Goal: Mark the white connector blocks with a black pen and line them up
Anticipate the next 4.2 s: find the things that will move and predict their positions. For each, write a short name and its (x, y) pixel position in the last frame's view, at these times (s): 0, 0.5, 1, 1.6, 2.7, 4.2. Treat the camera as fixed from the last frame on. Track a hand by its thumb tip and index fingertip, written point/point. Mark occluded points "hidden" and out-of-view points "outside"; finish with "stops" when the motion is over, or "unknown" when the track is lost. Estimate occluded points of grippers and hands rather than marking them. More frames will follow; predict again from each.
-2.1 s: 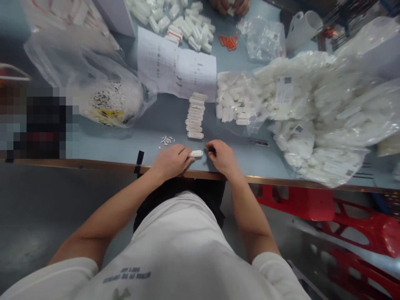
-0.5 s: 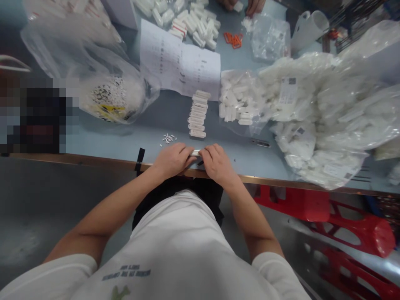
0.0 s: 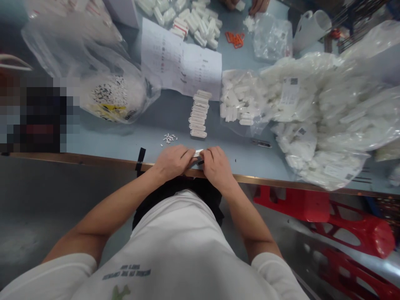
black pen: (201, 163) (199, 162) (212, 153) (212, 151) (208, 156) (239, 140)
right hand: (205, 155)/(200, 156) (204, 157)/(200, 158) (203, 152)/(202, 152) (205, 152)/(203, 151) (203, 155)/(202, 154) (236, 133)/(227, 131)

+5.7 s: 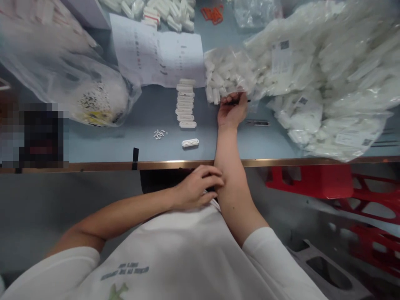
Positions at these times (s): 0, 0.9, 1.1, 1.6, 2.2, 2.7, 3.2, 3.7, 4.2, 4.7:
black pen: (238, 102) (226, 113) (208, 136) (201, 145) stops
left hand: (215, 200)/(223, 196) (156, 140)/(154, 142) (154, 141)/(155, 144) (158, 143)/(160, 140) (179, 144)/(181, 142) (189, 142)/(190, 141) (189, 145)/(191, 146) (185, 146)/(189, 142) (185, 148)/(190, 143) (155, 140)/(154, 139)
right hand: (244, 93)/(239, 94) (221, 106)/(212, 108) (201, 134)/(197, 133) (195, 146)/(192, 141) stops

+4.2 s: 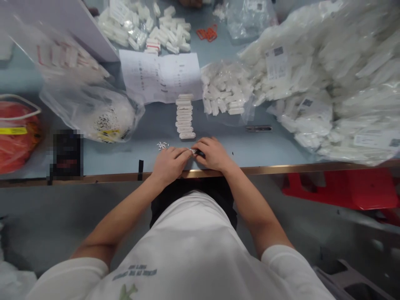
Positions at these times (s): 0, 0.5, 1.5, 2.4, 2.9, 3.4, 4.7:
left hand: (185, 158)/(191, 152) (158, 151)/(158, 150) (186, 151)/(189, 150) (189, 157)/(194, 154) (155, 150)/(156, 149) (155, 148)/(155, 150) (191, 151)/(192, 152)

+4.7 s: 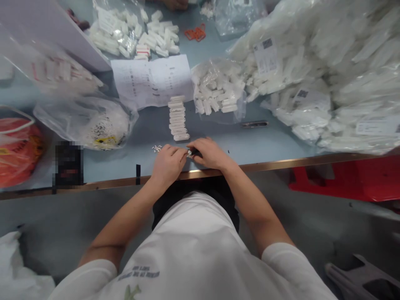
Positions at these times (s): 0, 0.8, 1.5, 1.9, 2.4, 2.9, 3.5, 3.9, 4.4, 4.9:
left hand: (186, 153)/(187, 154) (184, 161)/(191, 153) (178, 159)/(183, 150) (151, 153)/(154, 151) (157, 154)/(158, 156) (177, 156)/(181, 154) (187, 154)/(188, 154) (183, 155)/(187, 151) (183, 159)/(187, 154) (160, 151)/(160, 151)

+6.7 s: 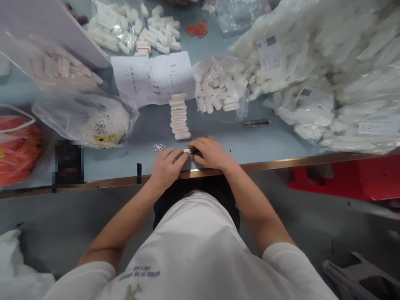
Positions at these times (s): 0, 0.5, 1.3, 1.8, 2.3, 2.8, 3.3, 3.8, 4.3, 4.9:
black pen: (196, 152) (196, 152) (196, 152) (196, 152) (196, 152) (199, 150) (201, 144) (198, 144) stops
left hand: (182, 159)/(189, 154) (159, 147)/(159, 144) (178, 153)/(178, 153) (183, 156)/(186, 154) (182, 158)/(187, 154) (181, 160)/(188, 155) (182, 157)/(179, 150) stops
right hand: (194, 155)/(188, 148) (193, 155)/(188, 148) (194, 155)/(188, 148) (194, 155)/(188, 148) (194, 154)/(188, 148) (195, 152)/(189, 147) (200, 141)/(194, 141) (188, 144)/(191, 146) (188, 146)/(191, 148) (188, 146)/(190, 150)

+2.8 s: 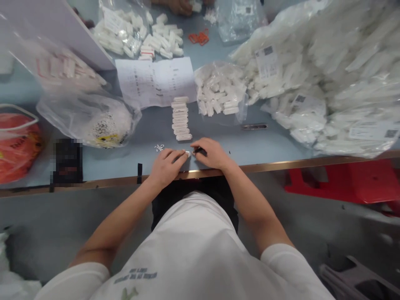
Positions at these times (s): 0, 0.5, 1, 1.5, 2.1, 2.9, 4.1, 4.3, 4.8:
black pen: (200, 151) (203, 145) (200, 144) (199, 145) (198, 145) (197, 147) (197, 145) (197, 145) (194, 146)
left hand: (182, 161)/(189, 155) (183, 157)/(180, 150) stops
right hand: (196, 152)/(190, 148) (202, 141)/(196, 141) (190, 144)/(192, 147) (190, 146)/(192, 149) (189, 146)/(191, 150) (187, 148)/(189, 151) (187, 147)/(189, 150) (186, 147)/(189, 150) (183, 148)/(187, 150)

